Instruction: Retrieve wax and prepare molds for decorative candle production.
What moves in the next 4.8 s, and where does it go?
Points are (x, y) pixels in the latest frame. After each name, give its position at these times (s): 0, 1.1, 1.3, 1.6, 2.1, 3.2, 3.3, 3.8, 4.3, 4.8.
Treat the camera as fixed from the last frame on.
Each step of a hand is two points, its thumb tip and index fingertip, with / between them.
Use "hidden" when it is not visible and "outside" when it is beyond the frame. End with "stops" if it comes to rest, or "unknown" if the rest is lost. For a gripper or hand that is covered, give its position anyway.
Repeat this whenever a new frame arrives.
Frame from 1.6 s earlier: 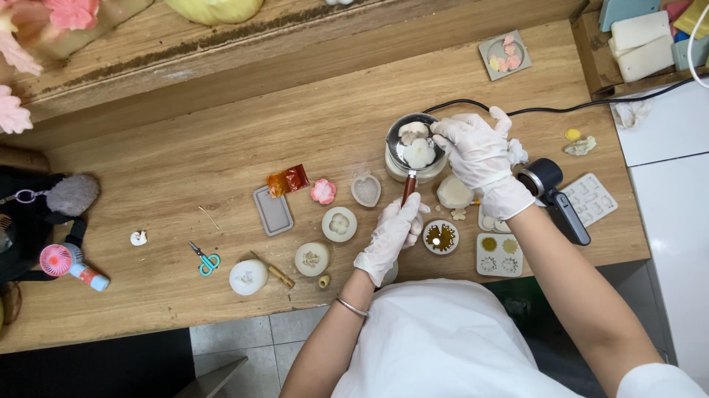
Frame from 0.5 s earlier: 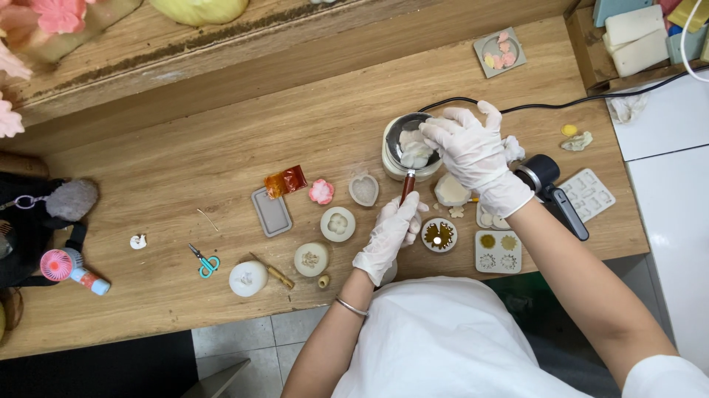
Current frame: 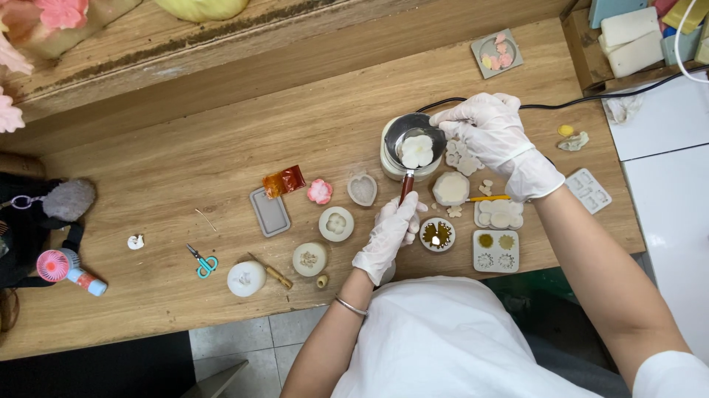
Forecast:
white multi-cavity silicone mold: (498, 213) (498, 213) (498, 213) (498, 213) (498, 213) (498, 213) (498, 213) (627, 207) (671, 216) (672, 205)
left hand: (413, 194)/(422, 211) (412, 200)/(393, 188) (391, 193)/(370, 168) (408, 217)/(395, 152) (408, 268)/(417, 274) (516, 279)/(505, 270) (510, 279)/(500, 268) (507, 283)/(496, 271) (501, 280)/(492, 271) (536, 214)/(511, 192)
right hand: (442, 127)/(437, 127) (451, 164)/(466, 136) (413, 249)/(417, 235) (359, 309)/(376, 309) (527, 223)/(529, 228) (516, 206)/(514, 207) (517, 210)/(516, 207) (493, 217)/(515, 211) (521, 204)/(517, 202) (569, 209)/(546, 201)

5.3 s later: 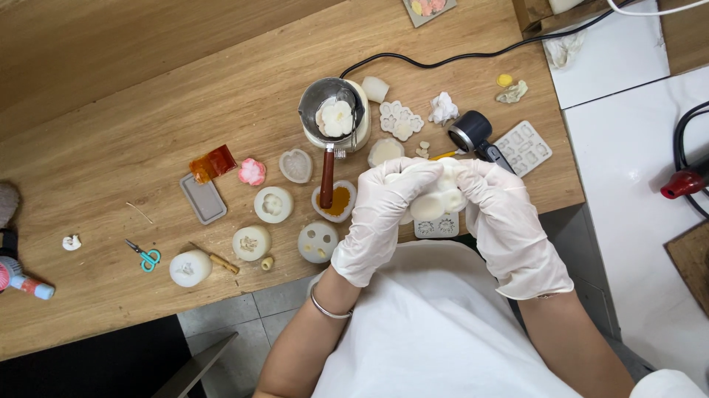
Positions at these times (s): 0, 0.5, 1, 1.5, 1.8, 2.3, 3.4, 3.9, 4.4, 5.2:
white multi-cavity silicone mold: (436, 191) (439, 183) (441, 187) (443, 190) (445, 199) (447, 201) (446, 186) (443, 198) (446, 193) (435, 170)
left hand: (431, 169)/(433, 166) (432, 161)/(435, 161) (429, 172)/(432, 164) (422, 162)/(439, 162) (434, 161)/(441, 164) (425, 160)/(445, 164) (411, 152)/(423, 146) (423, 157)/(445, 166) (430, 157)/(450, 161) (416, 158)/(429, 152)
right hand: (465, 170)/(446, 165) (466, 158)/(441, 159) (459, 156)/(445, 158) (459, 156)/(441, 157) (453, 161)/(444, 162) (458, 160)/(444, 162) (463, 157)/(451, 156) (454, 161)/(444, 161) (465, 155)/(451, 157) (429, 176)/(448, 151)

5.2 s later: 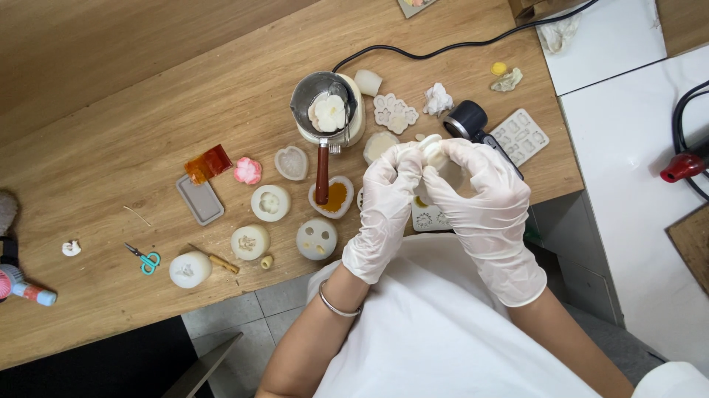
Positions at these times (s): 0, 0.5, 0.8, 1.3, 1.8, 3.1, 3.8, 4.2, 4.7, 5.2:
white multi-cavity silicone mold: (431, 166) (432, 164) (434, 180) (426, 182) (441, 182) (445, 188) (414, 177) (417, 180) (417, 177) (393, 173)
larger cream wax piece: hidden hidden hidden hidden hidden hidden hidden hidden (439, 167) (455, 153)
left hand: (414, 154)/(427, 148) (423, 152)/(429, 143) (421, 147)/(429, 153) (415, 150)/(423, 158) (417, 143)/(423, 156) (426, 143)/(436, 163) (386, 142)/(399, 157) (398, 144)/(417, 155) (399, 140)/(419, 162) (351, 145)/(379, 146)
right hand: (427, 172)/(446, 146) (434, 165)/(449, 141) (428, 175)/(439, 150) (424, 186)/(438, 154) (460, 162)/(442, 164) (456, 154)/(457, 157) (431, 175)/(432, 142) (435, 179)/(435, 146) (440, 169)/(430, 151) (478, 145)/(455, 142)

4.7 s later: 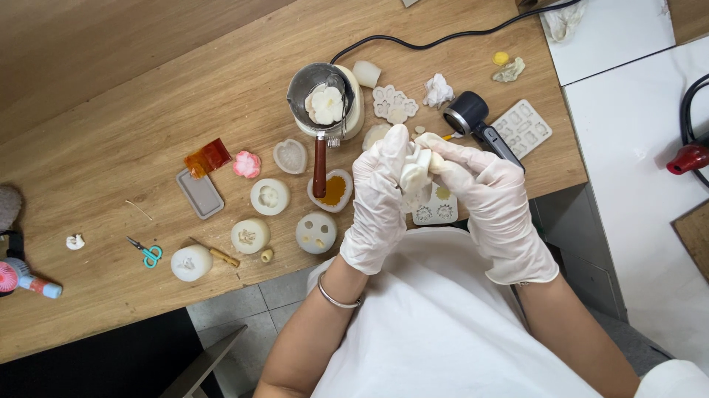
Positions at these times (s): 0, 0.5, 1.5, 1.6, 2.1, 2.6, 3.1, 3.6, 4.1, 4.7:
white multi-cavity silicone mold: (414, 172) (391, 169) (392, 159) (400, 160) (415, 170) (410, 178) (408, 186) (404, 176) (402, 177) (417, 180)
larger cream wax piece: (436, 161) (454, 147) hidden hidden hidden hidden hidden hidden (442, 162) (442, 162)
small cream wax piece: hidden hidden hidden hidden hidden (423, 158) (421, 154) (445, 160) (443, 177) (443, 177)
left hand: (395, 134)/(416, 157) (347, 141)/(376, 141) (344, 140)/(385, 132) (371, 147)/(382, 139) (412, 170)/(416, 155) (413, 176)/(417, 154) (412, 173)/(415, 158) (395, 167)/(399, 161) (396, 156)/(401, 152) (410, 150)/(426, 154)
right hand: (437, 164)/(428, 145) (477, 138)/(454, 136) (438, 155)/(417, 158) (432, 157)/(420, 156) (434, 157)/(434, 130) (422, 179)/(424, 146) (430, 168)/(423, 155) (455, 159)/(447, 163) (447, 168)/(467, 179) (443, 145)/(430, 148)

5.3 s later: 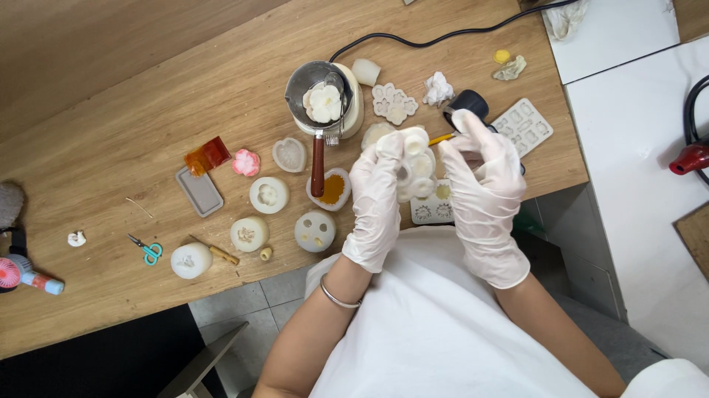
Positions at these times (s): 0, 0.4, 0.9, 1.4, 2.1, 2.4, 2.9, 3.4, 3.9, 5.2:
white multi-cavity silicone mold: (409, 161) (411, 164) (410, 169) (402, 170) (403, 172) (404, 175) (408, 182) (440, 232) (475, 257) (423, 144)
small cream wax piece: hidden (419, 144) (429, 139) (461, 164) (460, 170) (463, 168) (469, 169) hidden hidden hidden
left hand: (397, 139)/(415, 136) (398, 143)/(415, 133) (397, 141)/(410, 159) (368, 151)/(385, 141) (383, 153)/(390, 142) (389, 159)/(394, 145) (385, 153)/(398, 150) (468, 180)/(455, 172) (529, 227)/(527, 233) (423, 132)/(417, 128)
right hand: (442, 149)/(464, 117) (412, 164)/(430, 130) (421, 163)/(427, 140) (474, 161)/(465, 162) (464, 167)/(463, 170) (465, 166)/(467, 168) (502, 166)/(468, 175) (511, 134)/(451, 124) (509, 126)/(474, 108) (440, 155)/(457, 124)

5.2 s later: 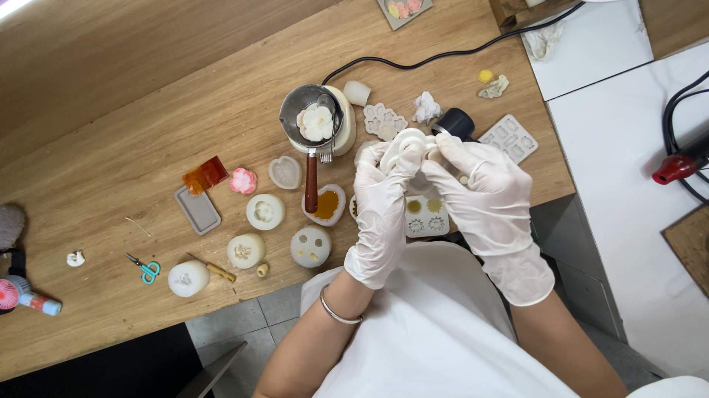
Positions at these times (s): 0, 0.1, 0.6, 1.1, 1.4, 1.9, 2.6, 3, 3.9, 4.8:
white multi-cavity silicone mold: (410, 158) (411, 158) (415, 162) (418, 164) (407, 163) (405, 169) (415, 166) (426, 176) (422, 169) (416, 177)
small cream wax piece: hidden hidden (437, 152) (440, 150) (460, 150) (453, 185) hidden hidden hidden hidden
left hand: (409, 147)/(404, 143) (411, 149)/(407, 143) (419, 150)/(411, 145) (421, 150)/(412, 144) (406, 149)/(388, 143) (374, 155)/(385, 138) (385, 159)/(391, 139) (426, 167)/(427, 165) (420, 156)/(428, 161) (428, 172)/(424, 171)
right hand: (427, 167)/(441, 139) (427, 169)/(438, 141) (431, 171)/(439, 149) (442, 163)/(443, 147) (480, 148)/(464, 151) (454, 181)/(456, 178) (467, 148)/(443, 148) (458, 146)/(437, 153) (442, 174)/(447, 152) (437, 174)/(458, 153)

